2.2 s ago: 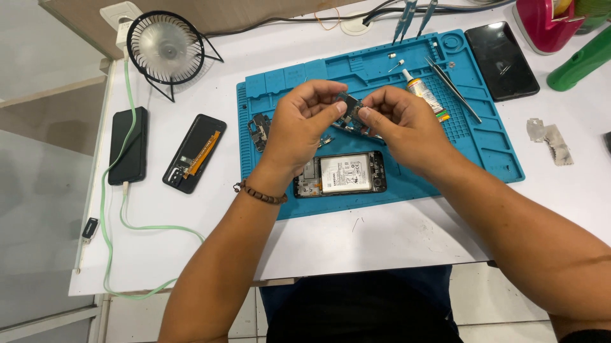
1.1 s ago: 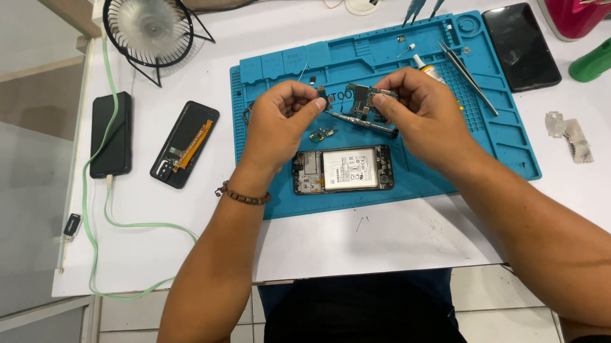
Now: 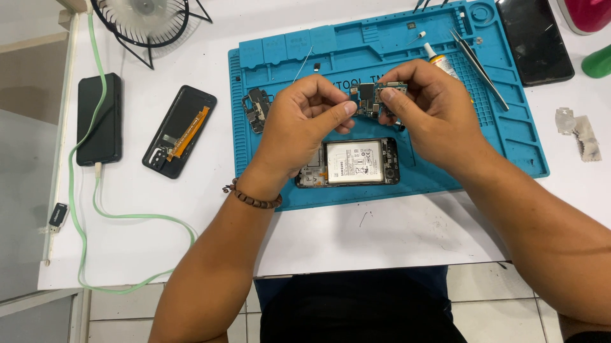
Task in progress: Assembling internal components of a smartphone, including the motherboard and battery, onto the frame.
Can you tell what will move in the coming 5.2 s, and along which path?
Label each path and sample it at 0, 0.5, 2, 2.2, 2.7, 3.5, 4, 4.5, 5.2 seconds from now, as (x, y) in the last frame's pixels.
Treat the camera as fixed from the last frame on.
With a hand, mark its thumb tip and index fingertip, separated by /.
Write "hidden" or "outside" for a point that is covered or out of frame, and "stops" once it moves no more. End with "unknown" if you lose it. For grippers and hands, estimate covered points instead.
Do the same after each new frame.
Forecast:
left hand: (354, 105)/(345, 106) (355, 107)/(345, 107) (363, 113)/(359, 93) (365, 114)/(360, 94) (368, 118)/(368, 103) (356, 111)/(358, 116) (355, 113)/(354, 118) (357, 111)/(355, 106) (362, 121)/(353, 129)
right hand: (383, 93)/(380, 88) (383, 92)/(380, 88) (375, 109)/(380, 89) (374, 109)/(378, 90) (378, 113)/(384, 96) (374, 119)/(379, 102) (374, 122)/(376, 105) (376, 115)/(377, 100) (378, 110)/(381, 96)

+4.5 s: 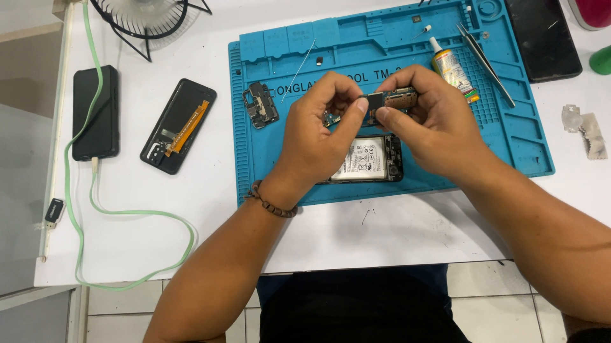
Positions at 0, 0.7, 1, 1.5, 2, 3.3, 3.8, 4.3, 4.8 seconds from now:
smartphone motherboard: (390, 101) (387, 98) (386, 97) (376, 98) (381, 105) (371, 96) stops
left hand: (364, 105)/(362, 100) (368, 117)/(358, 124) (370, 114)/(366, 118) (364, 106)/(371, 100) (370, 112)/(376, 110) (349, 97)/(351, 93) (353, 99)/(352, 80) (354, 99)/(355, 75) (354, 101)/(349, 115)
right hand: (382, 110)/(383, 94) (384, 105)/(388, 91) (385, 102)/(389, 88) (392, 100)/(390, 88) (395, 98)/(395, 97) (381, 110)/(384, 94) stops

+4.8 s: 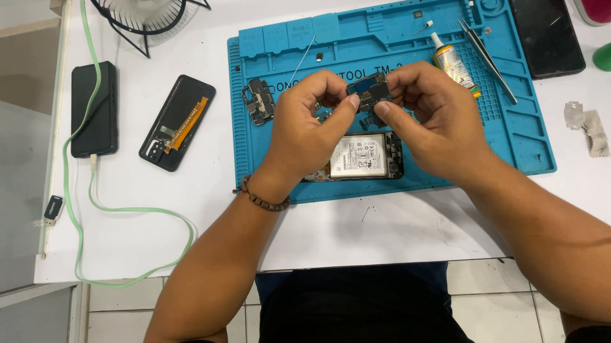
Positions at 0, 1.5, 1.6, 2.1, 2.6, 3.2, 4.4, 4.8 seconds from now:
smartphone motherboard: (369, 91) (372, 98) (370, 106) (372, 99) (397, 65) (401, 62) (410, 55) (428, 43)
phone frame with battery: (351, 156) (351, 156) (351, 156) (351, 156) (352, 156) (352, 151) (336, 96) (343, 148)
small black camera module: hidden hidden hidden (352, 110) (373, 64) (378, 63) (386, 54) (403, 40)
left hand: (353, 98)/(348, 112) (352, 83)/(352, 70) (355, 89)/(357, 77) (351, 91)/(351, 66) (343, 194)/(333, 136) (334, 178)/(339, 129) (351, 101)/(337, 52) (363, 146)/(365, 96)
right hand: (380, 107)/(382, 90) (380, 102)/(383, 98) (379, 100)/(378, 100) (390, 86)/(385, 73) (413, 65)/(418, 47) (418, 61)/(423, 48) (429, 57)/(435, 47) (445, 46)/(454, 31)

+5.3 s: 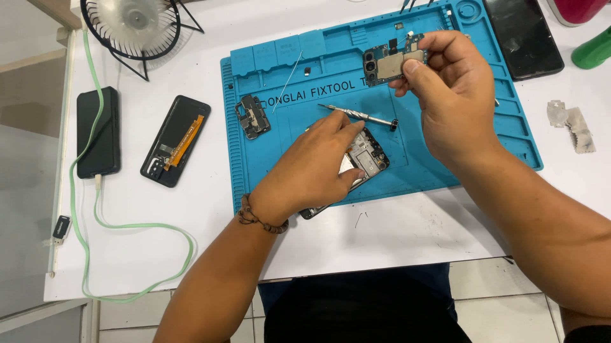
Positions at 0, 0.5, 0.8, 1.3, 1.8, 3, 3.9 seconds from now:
smartphone motherboard: (393, 63) (391, 63) (389, 68) (384, 74) (364, 93) (355, 108) (352, 111)
small black camera module: (369, 63) (366, 62) (364, 68) (358, 75) (340, 95) hidden hidden
tiny black camera with flex connector: (307, 71) (307, 71) (309, 68) (320, 81) (337, 103) (336, 106) (334, 111)
left hand: (363, 174)/(362, 122) (327, 98)/(330, 85) (295, 65)/(315, 58) (303, 68)/(307, 68) (338, 109)/(334, 105) (335, 115)/(328, 114) (335, 118)/(326, 118)
right hand: (412, 64)/(417, 48) (410, 66)/(416, 54) (405, 69)/(410, 56) (399, 72)/(403, 59) (379, 89)/(382, 74) (365, 105)/(365, 88) (361, 109)/(360, 90)

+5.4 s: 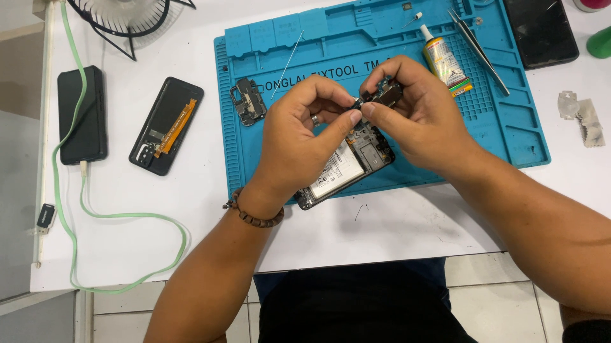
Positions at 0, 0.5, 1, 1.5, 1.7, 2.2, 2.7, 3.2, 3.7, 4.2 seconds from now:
smartphone motherboard: (380, 97) (381, 98) (382, 99) (388, 97) (385, 95) (369, 111) (409, 42) (401, 46) (400, 44) (375, 62)
phone frame with battery: (342, 165) (342, 165) (342, 165) (342, 165) (342, 165) (342, 165) (342, 165) (347, 161) (340, 108) (353, 110)
small black camera module: hidden hidden hidden hidden hidden hidden (384, 34) (378, 38) (377, 33) (352, 54)
left hand: (357, 113)/(349, 106) (351, 112)/(349, 106) (353, 116)/(352, 107) (358, 117)/(358, 104) (357, 114)/(355, 98) (348, 108)/(348, 96) (367, 173)/(339, 137) (362, 189)/(344, 144) (348, 102)/(330, 75) (352, 105)/(342, 77)
right hand: (365, 106)/(368, 91) (365, 106)/(367, 93) (365, 107)/(369, 95) (372, 108)/(376, 95) (370, 105)/(372, 86) (371, 97)/(370, 95) (420, 45)/(426, 44) (421, 48)/(420, 47) (421, 48)/(422, 41) (394, 64)/(397, 44)

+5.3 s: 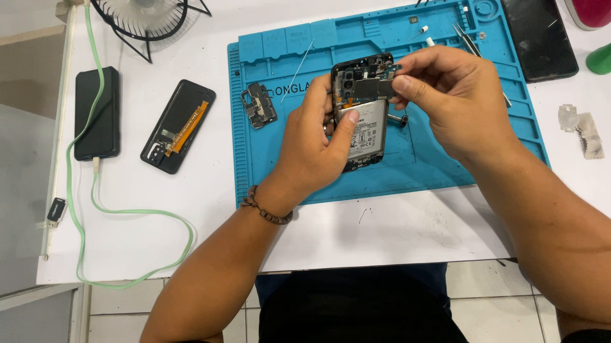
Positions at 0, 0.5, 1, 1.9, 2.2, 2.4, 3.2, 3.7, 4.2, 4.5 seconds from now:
smartphone motherboard: (368, 81) (370, 82) (369, 84) (372, 88) (373, 90) stops
small black camera module: (348, 79) (349, 80) (349, 84) (351, 90) (352, 92) (353, 94) (349, 94) (346, 94) (344, 96) (346, 91)
left hand: (355, 112)/(350, 85) (356, 114)/(352, 85) (357, 117)/(353, 87) (349, 107)/(356, 104) (350, 108)/(357, 109) (351, 110)/(355, 113) (348, 108)/(358, 108) (354, 115)/(359, 101) (351, 111)/(354, 109) (337, 116)/(361, 99)

